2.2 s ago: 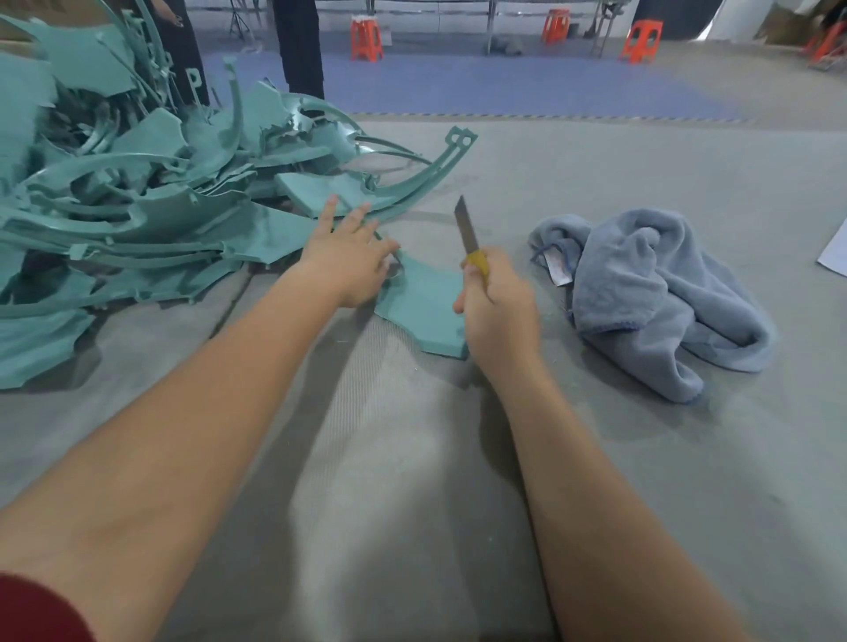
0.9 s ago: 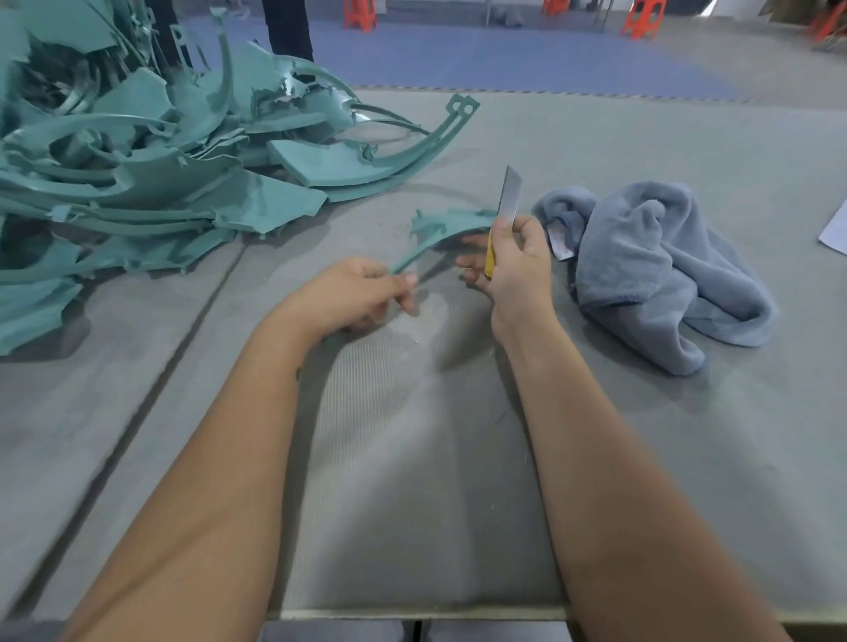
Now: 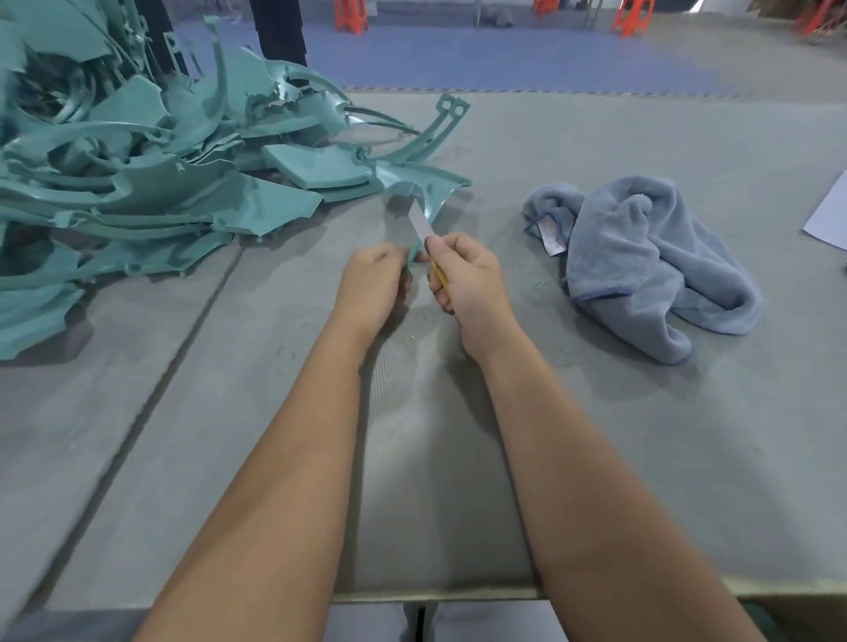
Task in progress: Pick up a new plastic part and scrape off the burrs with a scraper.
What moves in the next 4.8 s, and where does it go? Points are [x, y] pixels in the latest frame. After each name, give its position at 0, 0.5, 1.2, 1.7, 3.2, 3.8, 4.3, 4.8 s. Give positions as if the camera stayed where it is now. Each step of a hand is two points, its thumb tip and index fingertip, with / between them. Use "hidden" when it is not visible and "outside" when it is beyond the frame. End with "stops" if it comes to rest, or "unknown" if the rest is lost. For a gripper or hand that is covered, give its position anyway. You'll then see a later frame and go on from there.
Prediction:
teal plastic part with curved arm: [429, 184] [432, 197] [455, 201] [458, 205] [457, 211] [463, 219] [449, 219] [458, 218]
yellow-handled scraper knife: [429, 244] [402, 262] [411, 258] [436, 237] [425, 242] [488, 235] [434, 251] [426, 247]
left hand: [401, 255]/[427, 260] [371, 243]/[402, 251] [381, 236]/[403, 257] [383, 234]/[399, 258] [394, 243]/[389, 268] [397, 252]/[392, 275] [413, 259]/[419, 256] [404, 241]/[403, 267]
right hand: [434, 239]/[425, 259] [408, 258]/[408, 280] [417, 251]/[420, 273] [435, 237]/[437, 259] [429, 241]/[429, 260] [486, 229]/[477, 239] [433, 237]/[429, 258] [431, 240]/[434, 261]

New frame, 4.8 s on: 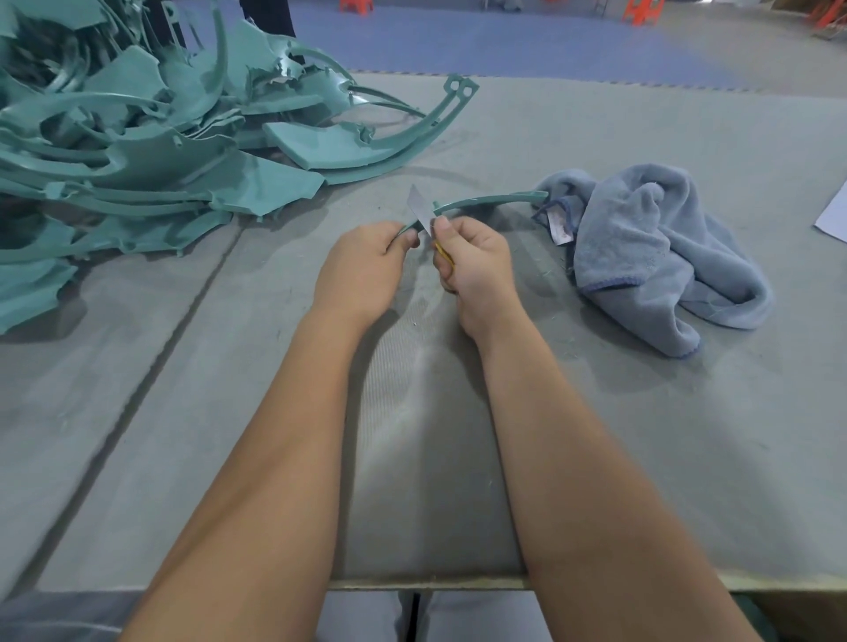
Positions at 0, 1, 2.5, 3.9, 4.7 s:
teal plastic part with curved arm: [466, 203] [467, 206] [428, 208] stops
yellow-handled scraper knife: [431, 232] [460, 223] [515, 217] [447, 225] [442, 215]
left hand: [410, 225]/[408, 252] [398, 228]/[407, 250] [372, 222]/[375, 208] [383, 222]/[389, 233] [381, 218]/[390, 221]
right hand: [436, 225]/[439, 247] [466, 216]/[462, 238] [528, 206]/[484, 221] [455, 219]/[444, 241] [441, 208]/[436, 227]

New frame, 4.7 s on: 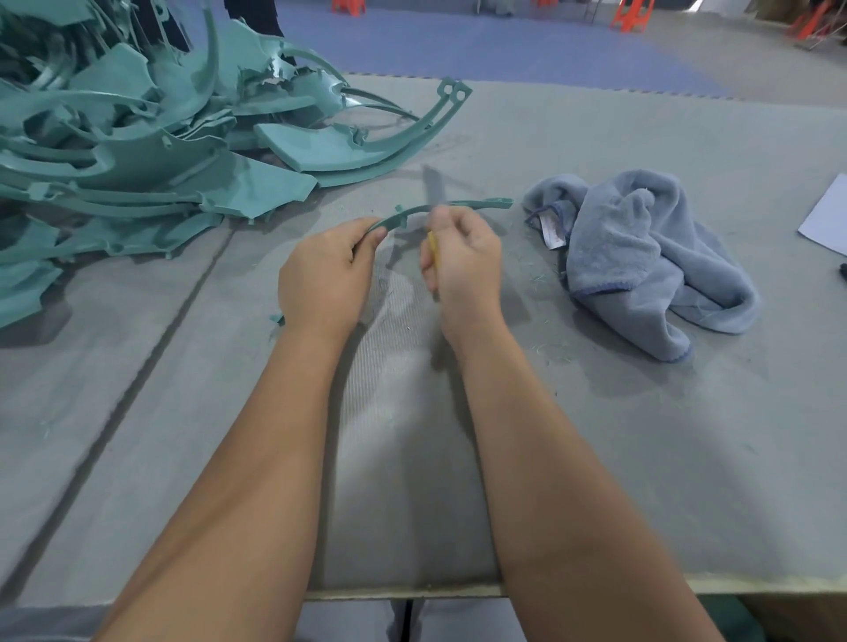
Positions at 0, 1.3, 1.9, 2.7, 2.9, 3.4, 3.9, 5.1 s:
teal plastic part with curved arm: [423, 209] [429, 201] [432, 210] [430, 208] [436, 210] [426, 218] [443, 215] [443, 203]
yellow-handled scraper knife: [435, 218] [479, 196] [410, 234] [484, 216] [498, 201] [472, 211] [573, 200] [559, 218]
left hand: [375, 221]/[383, 224] [363, 217]/[369, 226] [372, 225]/[376, 241] [371, 224]/[369, 250] [371, 224]/[369, 246] [379, 230]/[380, 246] [378, 227]/[375, 256] [371, 227]/[374, 210]
right hand: [435, 211]/[430, 230] [478, 200]/[454, 213] [414, 233]/[404, 257] [485, 220]/[471, 236] [476, 201]/[483, 223] [439, 219]/[440, 211] [538, 194]/[535, 201] [516, 205]/[524, 230]

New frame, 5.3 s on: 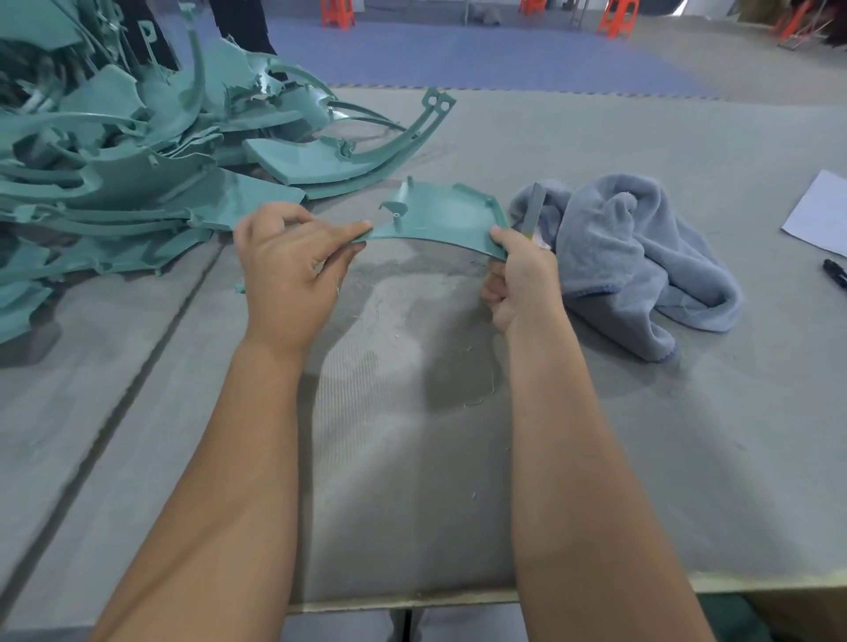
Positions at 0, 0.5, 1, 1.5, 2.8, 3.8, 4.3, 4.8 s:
teal plastic part with curved arm: [434, 216] [409, 200] [400, 203] [385, 199] [370, 193] [357, 189] [361, 203] [363, 206]
yellow-handled scraper knife: [531, 225] [464, 246] [430, 231] [393, 264] [391, 266] [484, 231] [454, 230] [451, 226]
left hand: [361, 234]/[364, 218] [400, 229]/[412, 227] [384, 235]/[389, 220] [369, 238]/[380, 224] [354, 242]/[357, 233] [343, 236]/[343, 220] [364, 242]/[355, 214] [369, 247]/[360, 222]
right hand: [491, 235]/[506, 244] [441, 222]/[427, 236] [435, 232]/[435, 259] [397, 262]/[397, 291] [401, 262]/[401, 291] [486, 222]/[468, 235] [461, 226]/[452, 238] [452, 231]/[445, 245]

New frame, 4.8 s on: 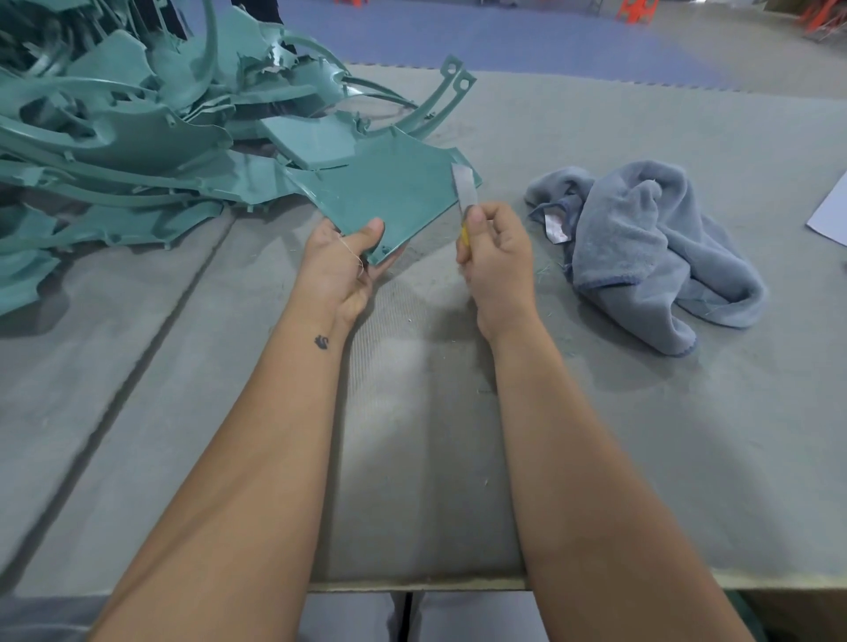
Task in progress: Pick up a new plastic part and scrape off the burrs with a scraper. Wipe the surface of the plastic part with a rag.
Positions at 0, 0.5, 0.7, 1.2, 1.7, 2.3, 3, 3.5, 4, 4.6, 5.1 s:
teal plastic part with curved arm: [377, 185] [375, 177] [366, 171] [375, 184] [386, 192] [393, 203] [392, 202] [394, 209] [387, 217] [394, 223] [354, 201]
yellow-handled scraper knife: [468, 209] [426, 230] [451, 223] [475, 274] [475, 274] [475, 274] [475, 274] [475, 274] [475, 274] [475, 274] hidden
blue-grey rag: [646, 248] [646, 248] [646, 248] [646, 248] [624, 258] [617, 230] [618, 250] [608, 228] [519, 261] [579, 197] [535, 251]
left hand: [383, 228]/[373, 202] [370, 223]/[366, 202] [357, 216]/[350, 193] [370, 219]/[357, 176] [376, 223]/[366, 181] [369, 210]/[364, 183] [365, 203]/[365, 177] [370, 207]/[370, 183] [379, 223]/[383, 197] [374, 229]/[376, 198] [348, 206]/[387, 206]
right hand: [469, 215]/[461, 229] [435, 237]/[433, 248] [460, 224]/[453, 239] [554, 170]/[544, 146] [644, 214]/[637, 253] [672, 146]/[653, 176] [633, 157]/[639, 134] [670, 97]/[659, 130] [483, 145]/[481, 144] [614, 127]/[650, 108] [370, 247]/[364, 241]

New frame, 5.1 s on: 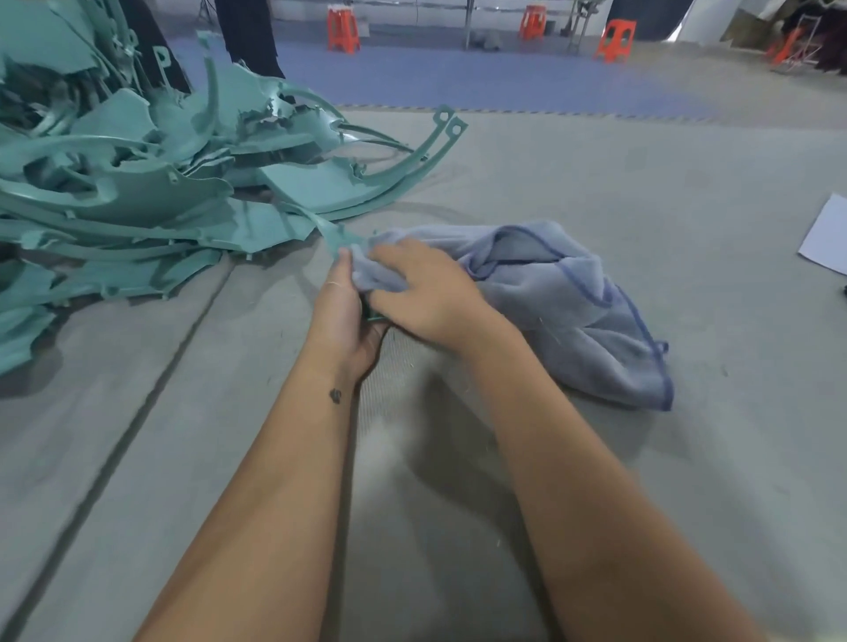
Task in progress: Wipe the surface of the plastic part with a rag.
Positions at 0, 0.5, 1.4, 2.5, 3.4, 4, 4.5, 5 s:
teal plastic part with curved arm: [352, 246] [361, 245] [371, 231] [383, 263] [385, 240] [400, 246] [409, 234] [404, 217]
blue-grey rag: [536, 294] [545, 300] [540, 293] [564, 307] [545, 311] [568, 314] [556, 311] [539, 311]
left hand: [346, 251]/[386, 250] [349, 249]/[375, 243] [358, 241]/[395, 232] [325, 242]/[394, 236] [320, 232]/[399, 237] [374, 238]/[367, 217] [443, 241]/[437, 210] [343, 226]/[411, 238]
right hand: [369, 293]/[363, 287] [397, 290]/[386, 280] [389, 254]/[397, 208] [451, 289]/[467, 313] [399, 295]/[424, 319] [459, 238]/[450, 226] [466, 212]/[429, 226] [378, 278]/[371, 268]

